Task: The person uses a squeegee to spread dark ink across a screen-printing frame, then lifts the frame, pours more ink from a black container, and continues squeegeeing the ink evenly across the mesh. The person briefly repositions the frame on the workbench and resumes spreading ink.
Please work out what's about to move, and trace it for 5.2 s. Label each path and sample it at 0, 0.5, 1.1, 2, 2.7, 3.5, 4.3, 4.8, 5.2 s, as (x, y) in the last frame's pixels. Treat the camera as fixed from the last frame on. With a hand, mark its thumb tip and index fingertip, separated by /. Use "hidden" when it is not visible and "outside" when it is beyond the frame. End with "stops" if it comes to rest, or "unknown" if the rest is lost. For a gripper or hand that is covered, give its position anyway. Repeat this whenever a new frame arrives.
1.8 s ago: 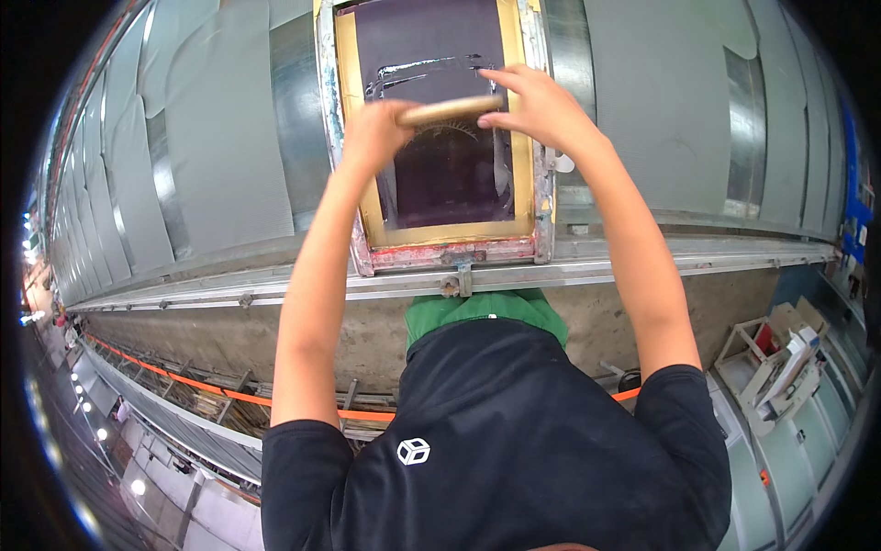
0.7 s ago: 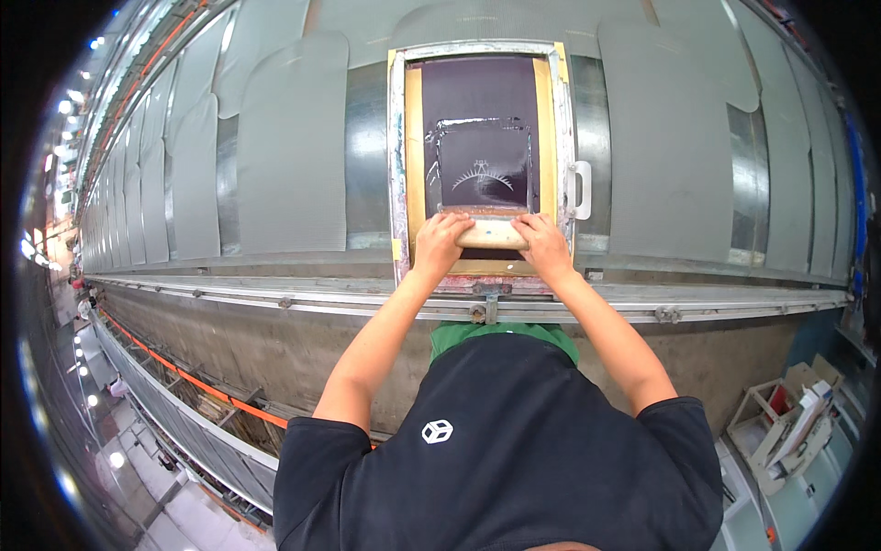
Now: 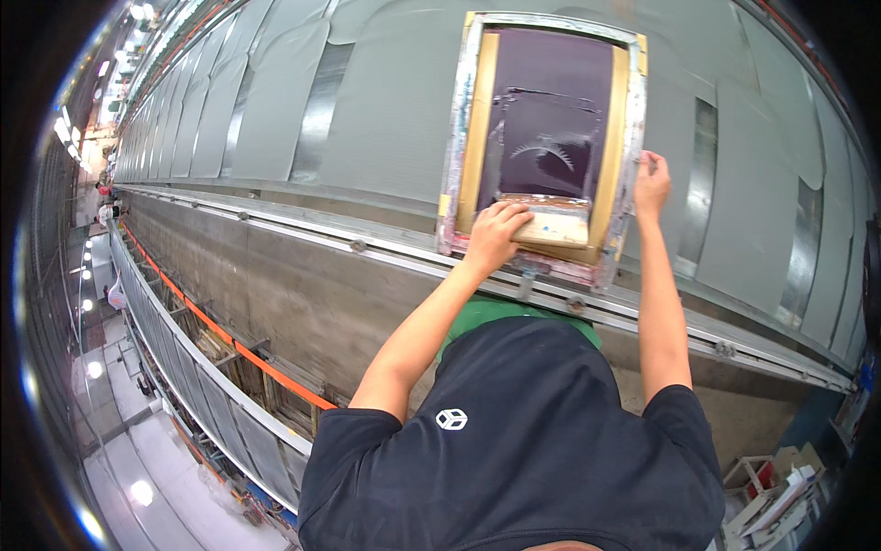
wooden-handled squeegee: (542, 223) (407, 200) (413, 117) (418, 165) (400, 191) (287, 202) (294, 162) (302, 141) (295, 173)
metal screen-printing frame with purple mesh: (546, 145) (412, 128) (414, 128) (414, 128) (418, 129) (300, 130) (300, 129) (300, 129) (311, 130)
left hand: (512, 236)/(529, 214) (381, 217)/(392, 195) (394, 126)/(405, 113) (390, 164)/(403, 157) (374, 202)/(385, 183) (274, 212)/(280, 198) (281, 168)/(286, 156) (290, 144)/(296, 137) (283, 179)/(289, 168)
right hand: (643, 152)/(646, 153) (501, 127)/(508, 129) (430, 134)/(436, 111) (445, 185)/(441, 163) (502, 117)/(508, 117) (350, 120)/(354, 119) (309, 174)/(306, 156) (317, 151)/(314, 135) (360, 124)/(370, 116)

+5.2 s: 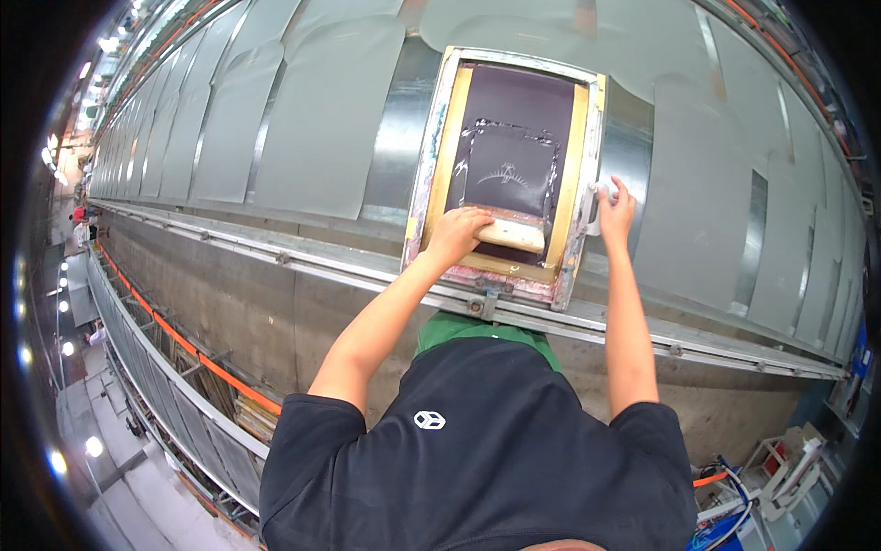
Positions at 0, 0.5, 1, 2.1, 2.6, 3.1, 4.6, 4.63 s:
wooden-handled squeegee: (502, 230) (432, 228) (355, 221) (358, 172) (356, 201) (351, 208) (257, 163) (256, 170)
metal screen-printing frame with purple mesh: (509, 169) (436, 147) (361, 148) (363, 147) (363, 147) (374, 147) (258, 148) (258, 148)
left hand: (476, 233)/(491, 220) (407, 245)/(418, 221) (335, 238)/(344, 217) (336, 178)/(346, 164) (335, 204)/(345, 193) (330, 219)/(339, 202) (247, 169)/(251, 157) (246, 174)/(250, 163)
right hand: (603, 189)/(611, 182) (531, 146)/(533, 144) (442, 144)/(446, 141) (386, 185)/(382, 164) (379, 222)/(380, 199) (456, 132)/(463, 131) (270, 173)/(268, 157) (269, 179)/(267, 163)

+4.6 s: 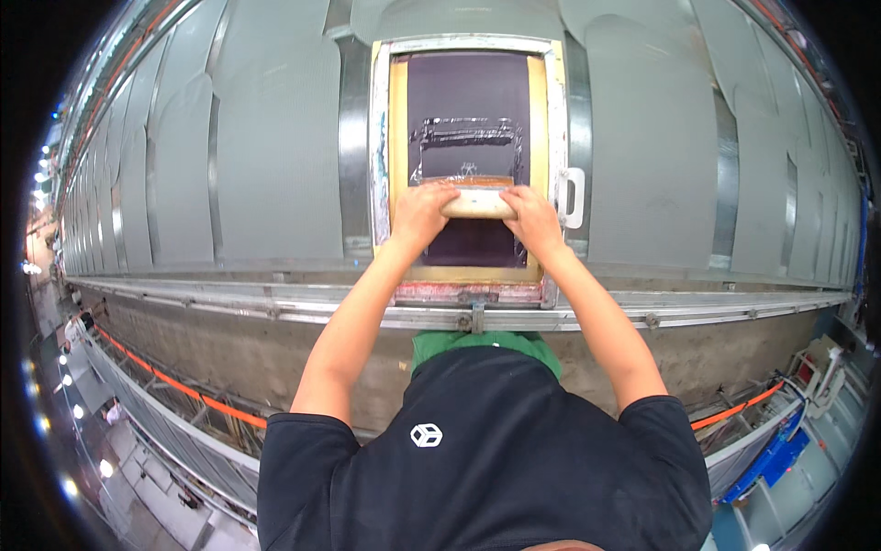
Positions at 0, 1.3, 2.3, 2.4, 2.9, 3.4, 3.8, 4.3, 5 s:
wooden-handled squeegee: (474, 201) (473, 247) (296, 281) (293, 244) (293, 223) (293, 181) (290, 242) (249, 252) (208, 273)
metal screen-printing frame with purple mesh: (469, 165) (471, 163) (297, 183) (288, 185) (279, 186) (279, 186) (279, 186) (242, 190) (207, 202)
left hand: (444, 207)/(456, 190) (446, 261)/(459, 242) (279, 291)/(285, 276) (276, 254)/(281, 239) (276, 229)/(281, 214) (273, 191)/(282, 178) (274, 253)/(277, 240) (238, 267)/(237, 252) (200, 278)/(200, 267)
right hand: (507, 216)/(503, 193) (582, 151)/(580, 148) (376, 165)/(383, 162) (357, 171)/(371, 161) (321, 233)/(310, 212) (319, 189)/(313, 172) (356, 182)/(366, 165) (304, 157)/(312, 153) (245, 186)/(253, 181)

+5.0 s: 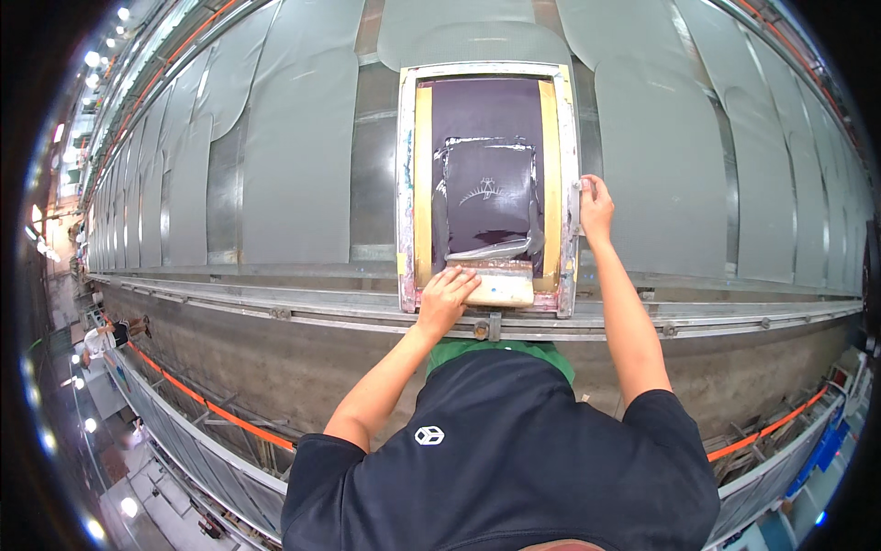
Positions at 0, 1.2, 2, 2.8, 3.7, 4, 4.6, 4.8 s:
wooden-handled squeegee: (490, 284) (495, 207) (458, 255) (316, 287) (311, 221) (319, 198) (312, 257) (299, 265)
metal screen-printing frame with purple mesh: (487, 185) (487, 184) (454, 177) (319, 197) (316, 195) (316, 195) (328, 193) (309, 196)
left hand: (460, 291)/(477, 274) (462, 212)/(475, 198) (428, 274)/(438, 251) (298, 298)/(303, 280) (292, 232)/(299, 218) (299, 207)/(307, 194) (298, 268)/(301, 251) (287, 278)/(286, 260)
right hand: (582, 181)/(584, 179) (531, 216)/(522, 196) (550, 156)/(551, 155) (383, 181)/(390, 178) (336, 229)/(326, 210) (344, 206)/(338, 189) (397, 168)/(404, 163) (366, 160)/(373, 156)

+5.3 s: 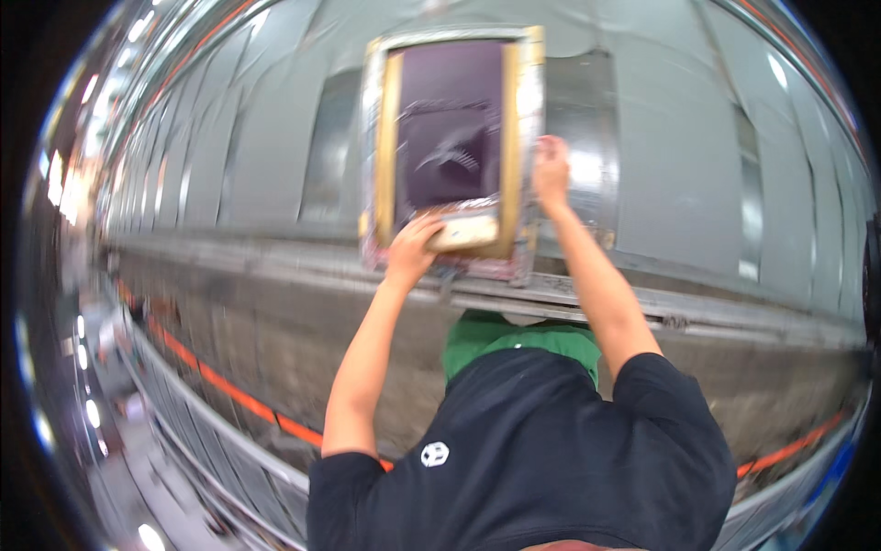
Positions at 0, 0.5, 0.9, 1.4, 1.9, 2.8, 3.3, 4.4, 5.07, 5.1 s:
wooden-handled squeegee: (458, 229) (427, 251) (440, 176) (437, 204) (444, 168) (396, 225) (288, 226) (283, 210) (284, 224) (285, 225)
metal screen-printing frame with purple mesh: (450, 149) (446, 150) (437, 152) (437, 152) (437, 152) (403, 148) (295, 168) stops
left hand: (432, 244)/(443, 221) (394, 272)/(409, 249) (404, 193)/(419, 174) (408, 211)/(423, 196) (412, 174)/(428, 159) (369, 240)/(378, 216) (275, 243)/(278, 224) (270, 215)/(275, 203) (271, 229)/(276, 219) (272, 229)/(277, 220)
right hand: (545, 138)/(544, 135) (523, 151)/(525, 146) (510, 159)/(518, 140) (470, 224)/(466, 200) (475, 188)/(473, 165) (487, 128)/(495, 130) (343, 152)/(351, 151) (302, 221)/(295, 200) (300, 238)/(299, 218) (301, 231)/(303, 213)

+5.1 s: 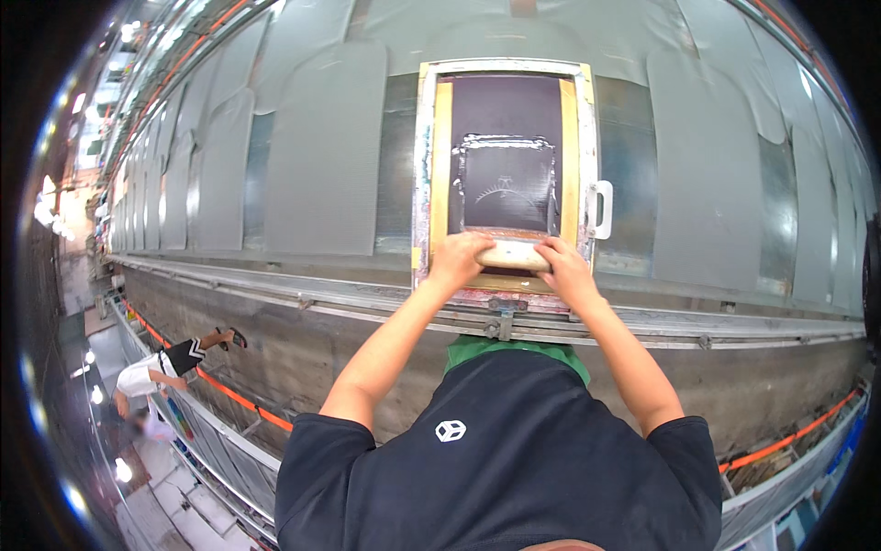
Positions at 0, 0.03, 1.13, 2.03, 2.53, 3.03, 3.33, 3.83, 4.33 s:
wooden-handled squeegee: (509, 252) (511, 254) (353, 248) (357, 212) (360, 170) (353, 235) (343, 237) (255, 237) (246, 256)
metal screen-printing frame with purple mesh: (504, 179) (504, 179) (356, 181) (349, 181) (349, 181) (353, 179) (354, 175) (254, 190) (253, 195)
left hand: (479, 255)/(492, 244) (480, 256)/(492, 244) (336, 264)/(339, 245) (337, 219)/(343, 205) (339, 179)/(347, 168) (334, 242)/(341, 229) (327, 254)/(329, 238) (248, 250)/(248, 235) (239, 260)/(241, 251)
right hand: (539, 274)/(539, 248) (544, 265)/(545, 242) (430, 168)/(433, 165) (383, 223)/(377, 203) (385, 180)/(379, 162) (432, 175)/(443, 162) (425, 152)/(429, 148) (294, 177)/(300, 175) (288, 183)/(295, 180)

